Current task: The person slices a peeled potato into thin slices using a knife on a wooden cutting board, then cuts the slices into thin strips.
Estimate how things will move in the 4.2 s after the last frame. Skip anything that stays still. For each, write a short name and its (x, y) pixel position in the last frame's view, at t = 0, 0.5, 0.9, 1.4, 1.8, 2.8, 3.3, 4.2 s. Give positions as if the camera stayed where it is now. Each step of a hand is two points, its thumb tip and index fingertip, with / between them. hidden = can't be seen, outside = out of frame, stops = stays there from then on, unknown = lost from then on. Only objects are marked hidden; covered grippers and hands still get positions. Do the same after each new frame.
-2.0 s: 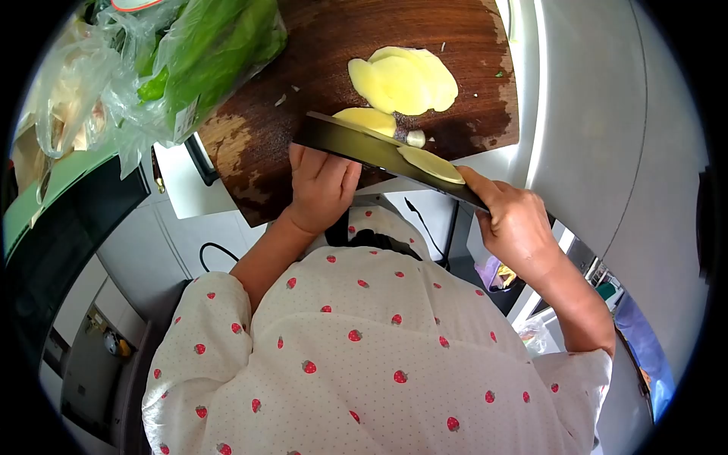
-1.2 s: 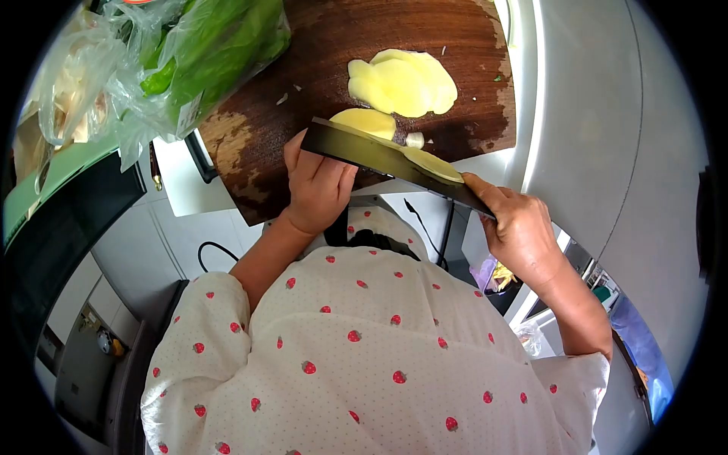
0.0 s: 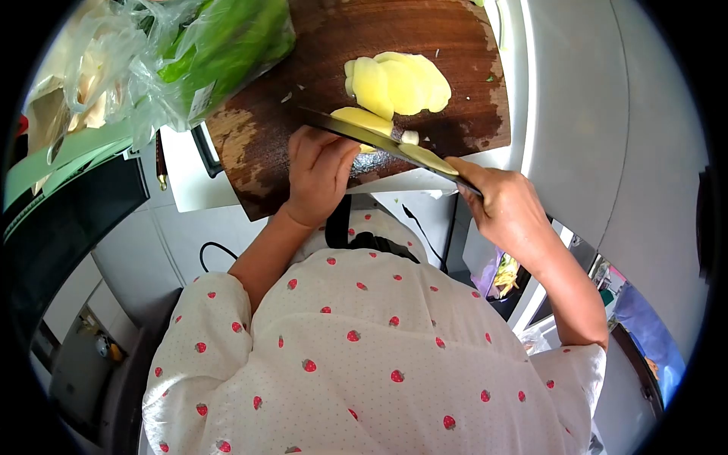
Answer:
steel cleaver: (380, 142) (368, 140) (346, 113) (355, 110) (364, 109) (372, 150) (361, 139) (378, 127)
peeled potato: (361, 126) (360, 122) (362, 133) (357, 135) (352, 141) (356, 124) (358, 121) (344, 126)
left hand: (352, 151)/(353, 141) (352, 151)/(354, 141) (356, 150)/(358, 140) (349, 155)/(351, 130) (340, 143)/(330, 116) (351, 158)/(352, 141) (349, 157)/(352, 143) (357, 154)/(356, 142)
right hand: (471, 194)/(454, 161) (467, 188)/(445, 158) (429, 153)/(416, 136) (420, 146)/(411, 129) (421, 145)/(409, 130) (479, 199)/(454, 157) (463, 179)/(434, 140) (456, 165)/(434, 136)

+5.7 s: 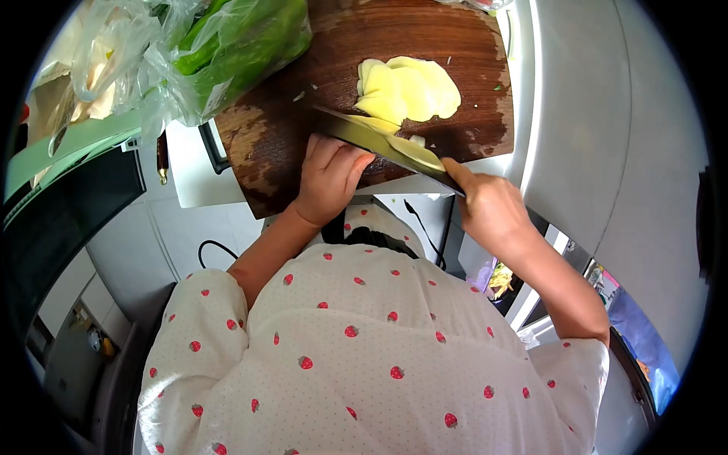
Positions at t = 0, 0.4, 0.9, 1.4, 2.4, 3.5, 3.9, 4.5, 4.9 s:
steel cleaver: (381, 144) (381, 131) (366, 127) (396, 157) (389, 156) (369, 128) (389, 161) (358, 126) (388, 158)
peeled potato: (362, 126) (351, 131) (352, 133) (359, 131) (358, 132) (348, 133) (353, 136) stops
right hand: (471, 195)/(450, 161) (454, 181)/(438, 151) (444, 169)/(426, 143) (476, 211)/(461, 181) (473, 210)/(454, 179) (440, 171)/(422, 148) (472, 216)/(456, 185) (428, 166)/(413, 146) (458, 208)/(445, 179)

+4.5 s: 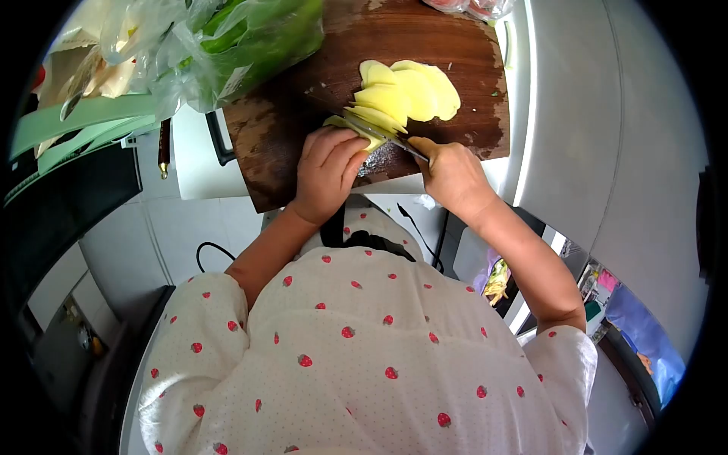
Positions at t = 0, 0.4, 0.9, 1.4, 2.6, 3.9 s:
steel cleaver: (363, 124) (392, 153) (354, 126) (390, 152) (383, 155) (356, 128)
right hand: (429, 164)/(414, 145) (459, 202)/(446, 174) (430, 169)/(416, 149) (460, 201)/(446, 177) (460, 207)/(442, 180) (429, 169)/(416, 155)

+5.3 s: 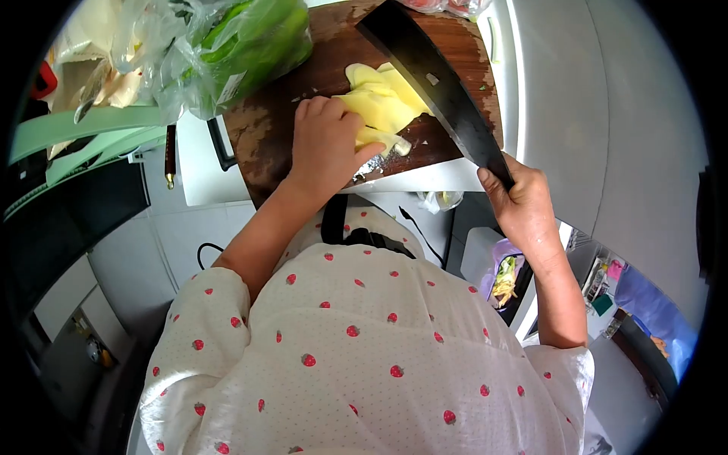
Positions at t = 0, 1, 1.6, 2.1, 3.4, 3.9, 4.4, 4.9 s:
steel cleaver: (430, 77) (381, 145) (371, 162) (345, 139) (362, 148) (371, 139) (373, 159) (323, 131)
peeled potato: (374, 138) (342, 134) (343, 132) (344, 129) (340, 131) (338, 135) (339, 136) (341, 129)
left hand: (367, 137)/(358, 127) (348, 162)/(348, 150) (337, 156)/(339, 149) (337, 158)/(344, 150) (337, 157)/(344, 147) (335, 158)/(344, 149) (334, 160)/(339, 152) (334, 159)/(343, 148)
right hand: (480, 172)/(479, 156) (448, 200)/(441, 182) (461, 209)/(443, 180) (420, 174)/(407, 156) (441, 191)/(423, 168) (434, 188)/(422, 166) (457, 208)/(438, 183) (400, 163)/(394, 156)

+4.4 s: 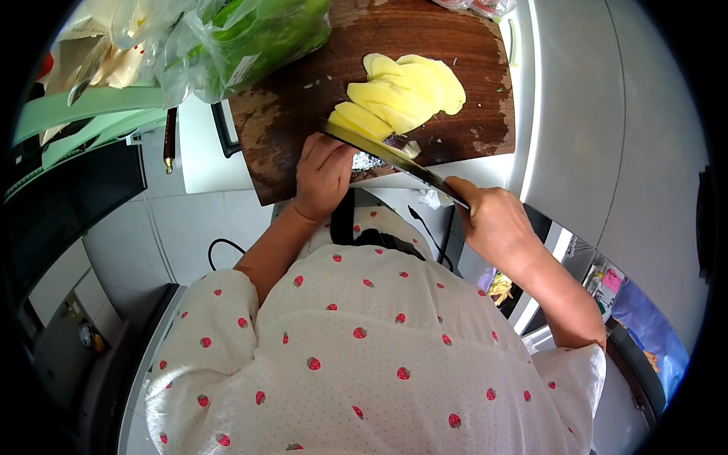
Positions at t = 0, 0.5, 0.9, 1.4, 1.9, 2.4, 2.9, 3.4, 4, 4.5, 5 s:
steel cleaver: (389, 156) (336, 122) (366, 122) (370, 124) (387, 159) (379, 158) (357, 127) (386, 159) (369, 149) (364, 110) (392, 161)
right hand: (471, 212)/(454, 185) (416, 162)/(409, 153) (424, 162)/(417, 154) (425, 167)/(417, 152) (466, 213)/(454, 187) (462, 213)/(447, 181) (421, 163)/(408, 148) (464, 213)/(447, 182) (451, 200)/(434, 172) (427, 163)/(414, 146) (466, 210)/(453, 188)

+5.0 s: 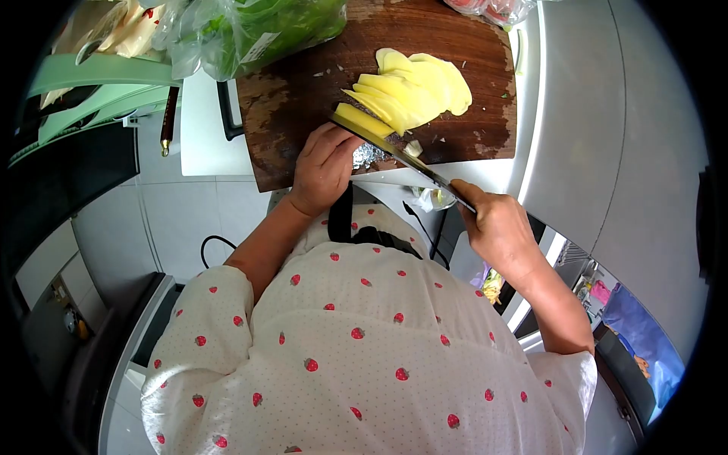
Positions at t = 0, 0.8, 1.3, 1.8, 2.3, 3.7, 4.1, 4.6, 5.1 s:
steel cleaver: (397, 155) (373, 140) (368, 96) (398, 151) (395, 152) (392, 105) (389, 118) (398, 156) (371, 146)
right hand: (468, 208)/(456, 186) (451, 198)/(432, 165) (418, 152)/(409, 141) (462, 206)/(451, 183) (462, 207)/(447, 181) (444, 173)/(447, 172) (446, 190)/(445, 182) (467, 214)/(457, 191) (448, 201)/(429, 169)

